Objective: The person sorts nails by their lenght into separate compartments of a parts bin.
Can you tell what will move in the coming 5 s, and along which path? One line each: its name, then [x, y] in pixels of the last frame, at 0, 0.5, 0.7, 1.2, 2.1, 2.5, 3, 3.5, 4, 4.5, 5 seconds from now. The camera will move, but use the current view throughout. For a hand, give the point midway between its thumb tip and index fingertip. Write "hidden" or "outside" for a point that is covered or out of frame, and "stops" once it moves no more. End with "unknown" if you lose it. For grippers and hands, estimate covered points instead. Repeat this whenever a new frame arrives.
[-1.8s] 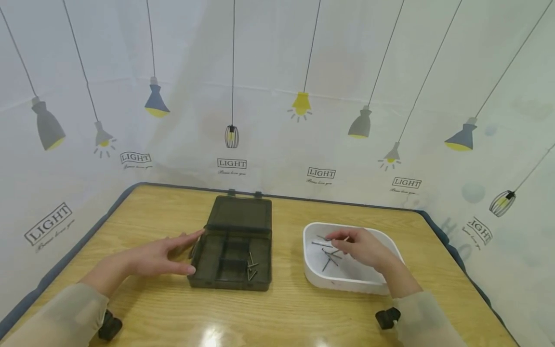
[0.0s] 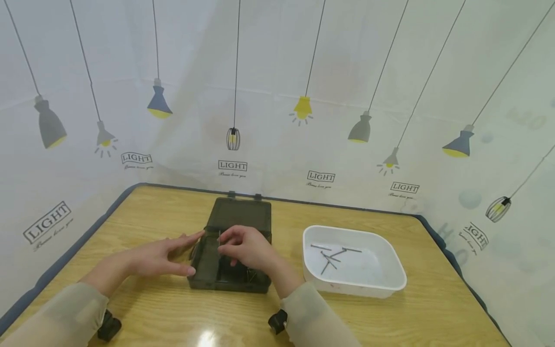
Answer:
long metal nail: [219, 243] [199, 262] stops
long metal nail: [333, 258] [333, 258] [333, 258] [333, 258] [333, 258] [333, 261] [334, 255] [334, 240] [321, 240] [277, 240] [238, 238]
right hand: [223, 242] [227, 241] [239, 241] [305, 236] [327, 256] [328, 258] [331, 253] [329, 238] [317, 233] [278, 233] [242, 235]

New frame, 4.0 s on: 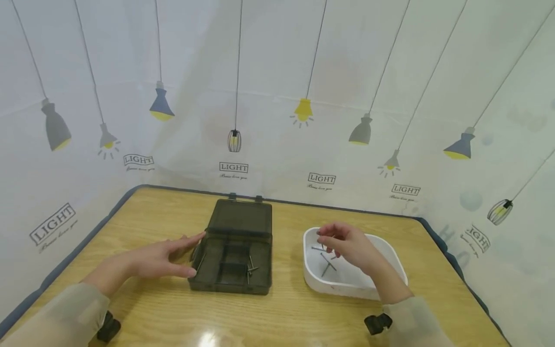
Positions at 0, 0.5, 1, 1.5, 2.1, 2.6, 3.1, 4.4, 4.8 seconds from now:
long metal nail: [321, 242] [277, 242] [239, 240] [221, 248] [205, 271] stops
right hand: [317, 235] [278, 235] [243, 237] [225, 244] [234, 243] [298, 239] [329, 255] [327, 266] [328, 264]

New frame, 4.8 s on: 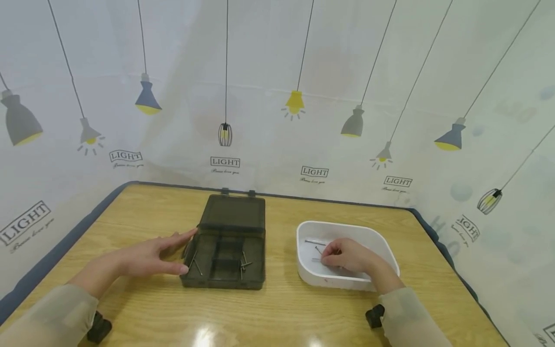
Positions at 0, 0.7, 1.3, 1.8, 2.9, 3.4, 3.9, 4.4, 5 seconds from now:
long metal nail: [318, 259] [316, 240] [302, 227] [262, 234] [210, 251] hidden hidden hidden hidden
right hand: [321, 257] [320, 238] [299, 226] [264, 228] [214, 242] [239, 235] [314, 235] [320, 250] [318, 251]

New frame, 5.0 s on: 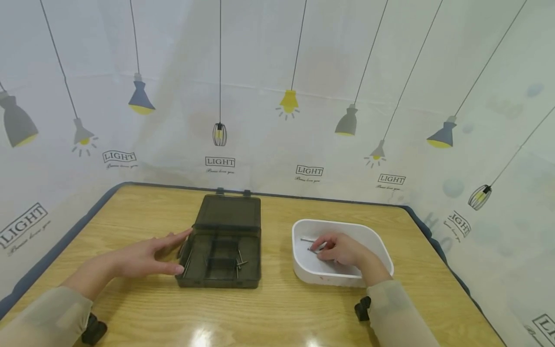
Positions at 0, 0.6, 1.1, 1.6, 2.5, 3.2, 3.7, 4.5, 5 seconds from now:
long metal nail: [315, 252] [314, 256] [315, 257] [317, 244] [301, 233] [247, 236] [217, 247] [192, 264] [192, 264]
right hand: [314, 249] [316, 252] [316, 254] [318, 244] [299, 229] [248, 234] [220, 238] [220, 238] [286, 230]

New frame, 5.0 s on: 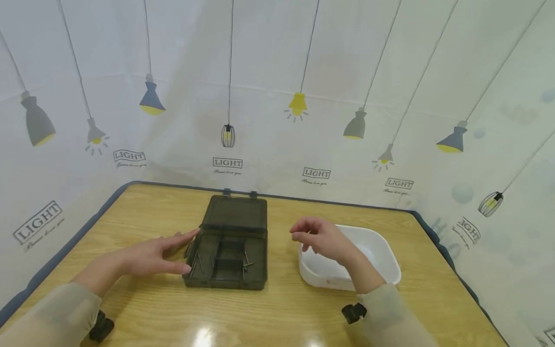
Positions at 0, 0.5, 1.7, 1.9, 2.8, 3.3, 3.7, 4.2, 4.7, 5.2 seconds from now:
long metal nail: [333, 249] [333, 249] [326, 255] [326, 256] [328, 258] [330, 246] [317, 234] [275, 232] [234, 244] [213, 250]
right hand: [292, 232] [337, 238] [330, 252] [328, 254] [331, 254] [329, 244] [314, 233] [273, 230] [237, 239] [217, 243]

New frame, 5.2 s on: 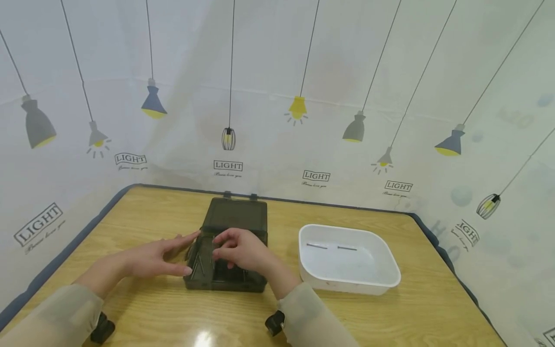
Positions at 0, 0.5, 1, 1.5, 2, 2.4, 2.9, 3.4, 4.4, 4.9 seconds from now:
long metal nail: [317, 246] [317, 246] [317, 246] [317, 246] [316, 248] [318, 258] [317, 258] [318, 258] [318, 241] [283, 235]
right hand: [217, 245] [223, 244] [280, 230] [317, 239] [315, 247] [316, 253] [316, 254] [318, 256] [314, 237] [283, 228]

